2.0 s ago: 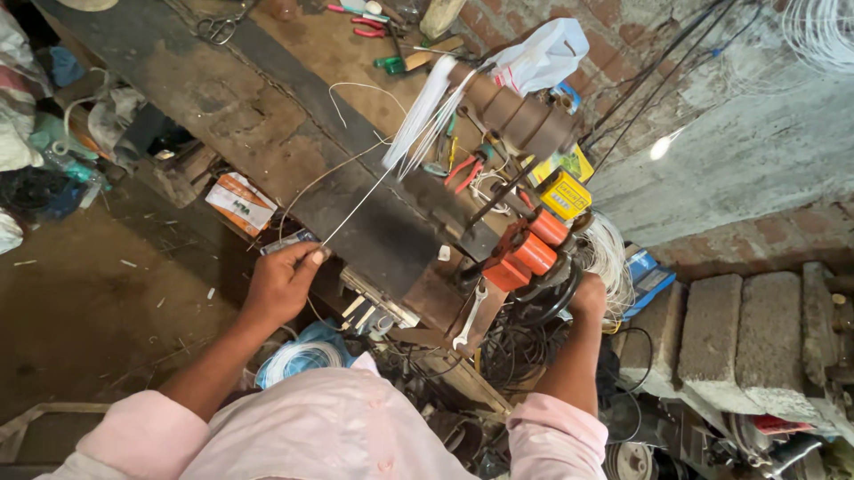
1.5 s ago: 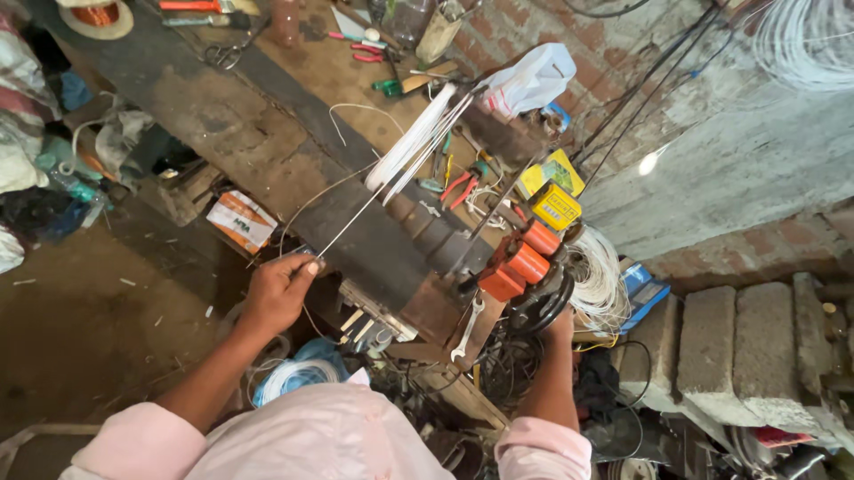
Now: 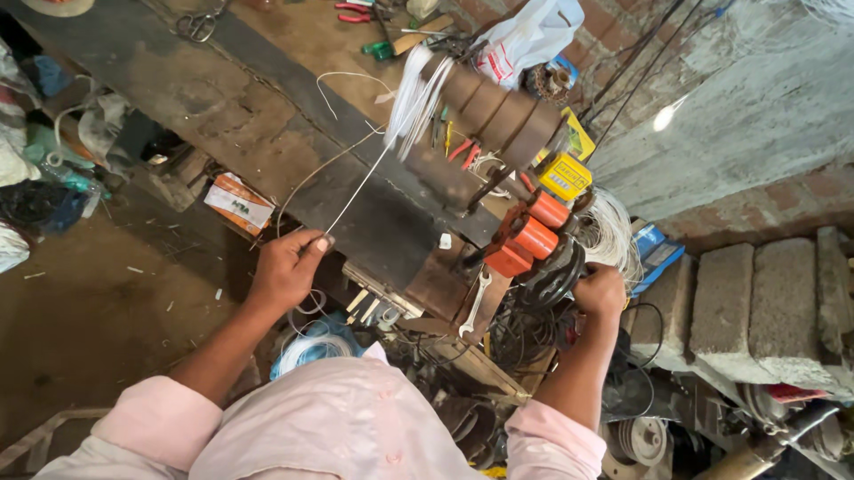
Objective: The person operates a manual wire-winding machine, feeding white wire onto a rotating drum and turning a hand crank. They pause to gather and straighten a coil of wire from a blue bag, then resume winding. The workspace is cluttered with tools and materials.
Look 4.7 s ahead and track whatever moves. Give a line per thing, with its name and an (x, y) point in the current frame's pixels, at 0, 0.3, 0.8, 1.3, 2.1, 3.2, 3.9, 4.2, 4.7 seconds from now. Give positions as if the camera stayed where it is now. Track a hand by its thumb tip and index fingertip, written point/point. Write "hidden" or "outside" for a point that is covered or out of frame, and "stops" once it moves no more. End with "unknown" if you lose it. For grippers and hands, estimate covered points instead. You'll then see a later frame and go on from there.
brown stepped winding drum: (478, 133) (456, 161) (467, 135) (468, 135) (465, 147) (462, 148) (462, 155) (466, 145) (465, 153)
strand of white wire: (354, 197) (352, 198) (346, 200) (336, 212) (346, 208) (341, 208) (344, 208) (348, 202) (351, 205)
left hand: (324, 242)/(326, 239) (323, 243)/(325, 239) (317, 249)/(319, 244) (307, 261)/(309, 256) (320, 247)/(321, 243) (313, 248)/(315, 244) (317, 250)/(317, 243) (323, 241)/(324, 236) (327, 243)/(329, 239)
right hand: (577, 274)/(584, 268) (567, 255)/(579, 256) (549, 259)/(558, 259) (524, 294)/(541, 291) (565, 290)/(574, 282) (536, 269)/(547, 268) (552, 303)/(561, 292) (565, 290)/(577, 281) (568, 254)/(581, 254)

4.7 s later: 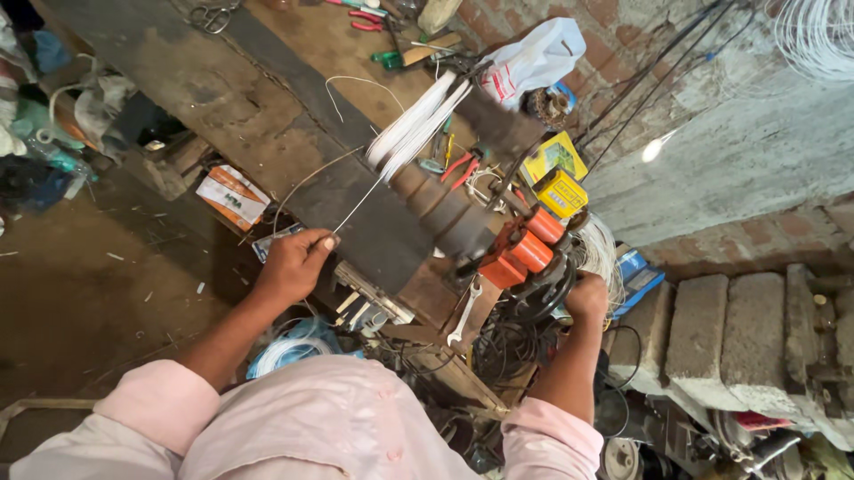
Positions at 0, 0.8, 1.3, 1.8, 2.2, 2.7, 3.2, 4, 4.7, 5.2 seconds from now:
black hand crank wheel: (544, 289) (541, 289) (542, 293) (541, 291) (543, 288) (543, 290) (540, 291) (541, 288) (558, 310) (556, 319)
strand of white wire: (358, 205) (356, 202) (358, 204) (360, 203) (366, 195) (360, 202) (362, 195) (366, 194) (310, 305) (329, 249)
left hand: (332, 241)/(333, 237) (323, 245)/(323, 240) (332, 240)/(333, 235) (335, 235)/(334, 229) (336, 237)/(335, 233) (333, 238)/(332, 234) (329, 237)/(329, 232) (334, 236)/(335, 230) (336, 239)/(333, 244) (327, 263)/(326, 263)
right hand: (559, 271)/(571, 272) (517, 293)/(535, 288) (527, 317)/(543, 319) (562, 299)/(573, 290) (561, 269)/(572, 268) (529, 281)/(539, 278) (524, 313)/(537, 320) (560, 289)/(573, 287) (578, 299)/(594, 290) (578, 307)/(590, 301)

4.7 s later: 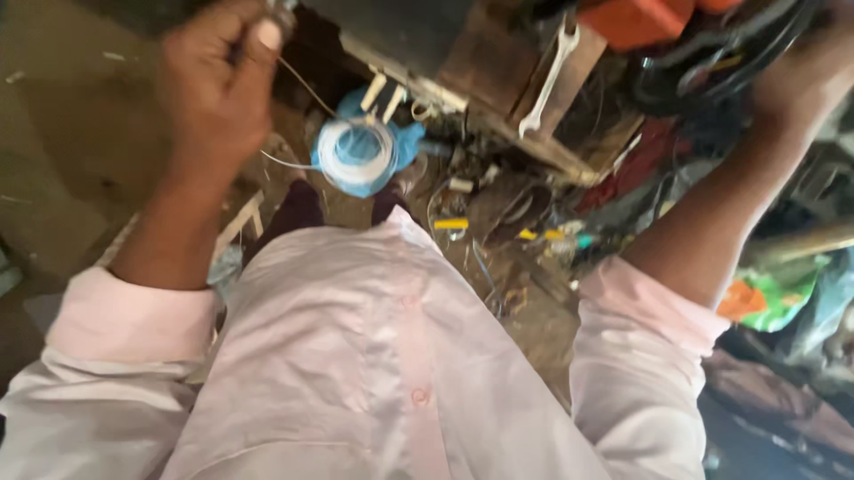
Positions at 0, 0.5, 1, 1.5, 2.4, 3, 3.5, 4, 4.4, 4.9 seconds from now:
black hand crank wheel: (721, 60) (710, 74) (716, 59) (722, 43) (723, 14) (738, 16) (721, 6) (699, 9) (706, 48) (706, 48)
strand of white wire: (283, 161) (267, 54) (267, 120) (197, 182) (58, 291) (73, 421) (258, 95) (299, 57) (432, 46) outside
left hand: (276, 26)/(282, 33) (272, 89)/(279, 81) (271, 186)/(271, 178) (185, 260)/(192, 241) (59, 465)/(72, 439) outside (219, 318)/(216, 298) (271, 255)/(266, 235) (406, 227)/(405, 212) (449, 203)/(435, 188)
right hand: (772, 30)/(819, 5) (764, 46)/(798, 29) unknown

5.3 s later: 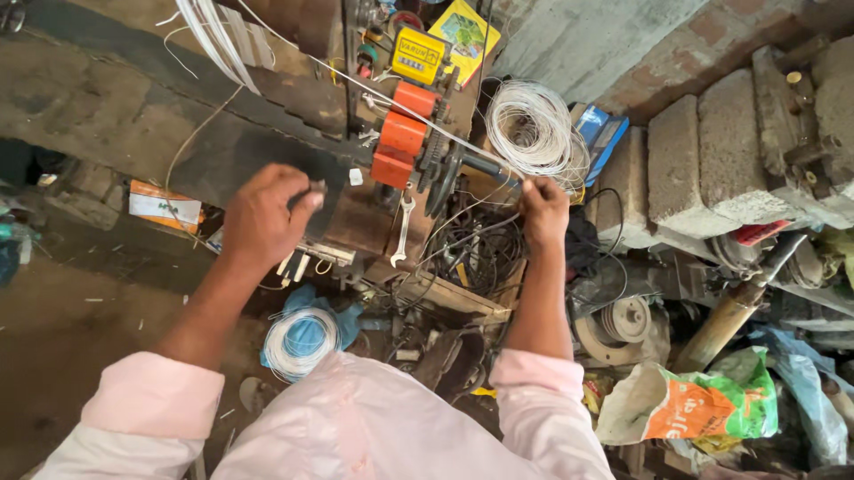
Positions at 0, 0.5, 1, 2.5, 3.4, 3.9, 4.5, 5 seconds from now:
black hand crank wheel: (446, 180) (449, 179) (445, 177) (475, 181) hidden hidden hidden hidden
strand of white wire: (447, 136) (471, 235) (448, 218) (366, 274) (384, 310) (373, 313) (393, 321) (293, 296)
left hand: (318, 197)/(307, 187) (234, 303)/(220, 298) (223, 327)/(207, 325) (230, 384)/(235, 384) (257, 336)/(257, 334) (261, 331)/(254, 329) (287, 338)/(277, 334) (284, 338)/(284, 339)
right hand: (526, 183)/(523, 187) (505, 180)/(510, 182) (489, 179)/(482, 174) (325, 378)/(331, 369) (279, 307)/(281, 305) (270, 318)/(267, 316) (307, 307)/(302, 305) (300, 293)/(301, 291)

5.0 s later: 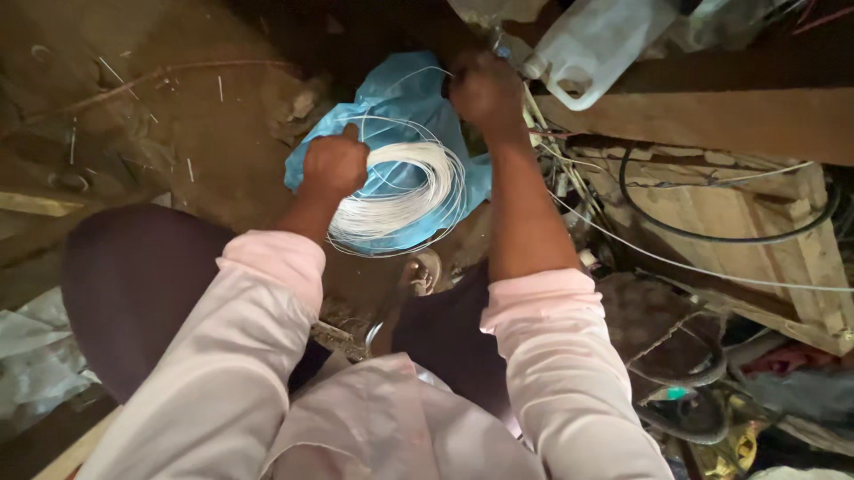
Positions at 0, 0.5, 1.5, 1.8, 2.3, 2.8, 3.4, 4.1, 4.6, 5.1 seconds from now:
coil of white wire: (395, 187) (383, 188) (364, 182) (315, 133) (274, 102) (378, 87) (415, 45) (348, 102) (342, 107) (346, 109)
strand of white wire: (427, 69) (444, 82) (428, 91) (412, 96) (363, 57) (363, 57) (628, 322) (504, 118) (430, 129) (445, 99)
left hand: (362, 155)/(362, 156) (352, 154)/(354, 153) (372, 173)/(367, 177) (306, 162)/(303, 158) (287, 130)/(277, 129) (361, 76)/(374, 65) (318, 41)/(356, 83) (302, 65)/(304, 109) (379, 146)/(374, 128) (355, 153)/(347, 141)
right hand: (447, 70)/(448, 64) (497, 70)/(503, 69) (491, 94)/(498, 80) (487, 88)/(489, 81) (393, 131)/(411, 40) (388, 127)/(399, 87) (414, 99)/(424, 69) (390, 138)/(393, 130) (446, 141)/(447, 130) (491, 96)/(500, 90)

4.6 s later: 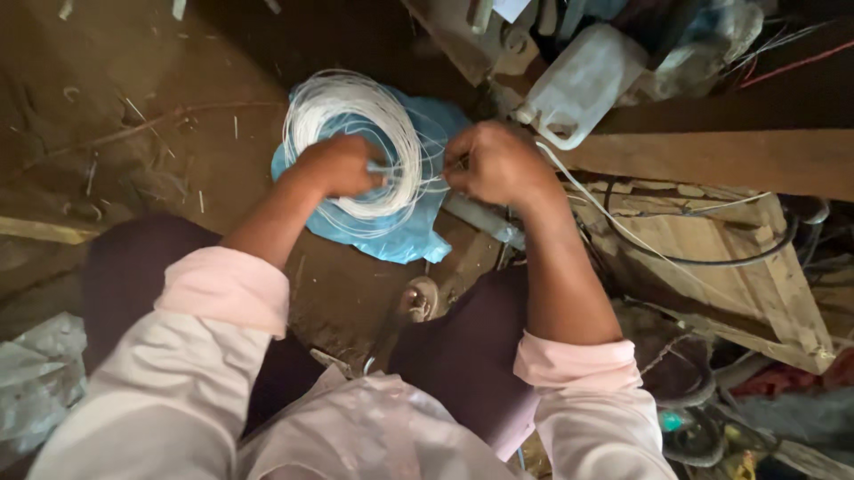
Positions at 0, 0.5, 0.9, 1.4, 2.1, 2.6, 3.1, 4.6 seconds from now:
strand of white wire: (438, 167) (457, 140) (523, 78) (597, 119) (378, 230) (456, 70) (427, 132) (434, 38)
left hand: (387, 181)/(382, 166) (364, 188)/(355, 177) (368, 195)/(383, 187) (365, 210)/(359, 205) (111, 6)/(219, 43) (327, 72)/(349, 73) (388, 98)/(391, 96) (290, 29)/(269, 50)
right hand: (451, 177)/(452, 167) (497, 139)/(503, 134) (630, 120)/(612, 128) (782, 110)/(744, 115) (767, 70)/(738, 81) (644, 54)/(648, 50) (459, 157)/(457, 161) (552, 79)/(567, 69)

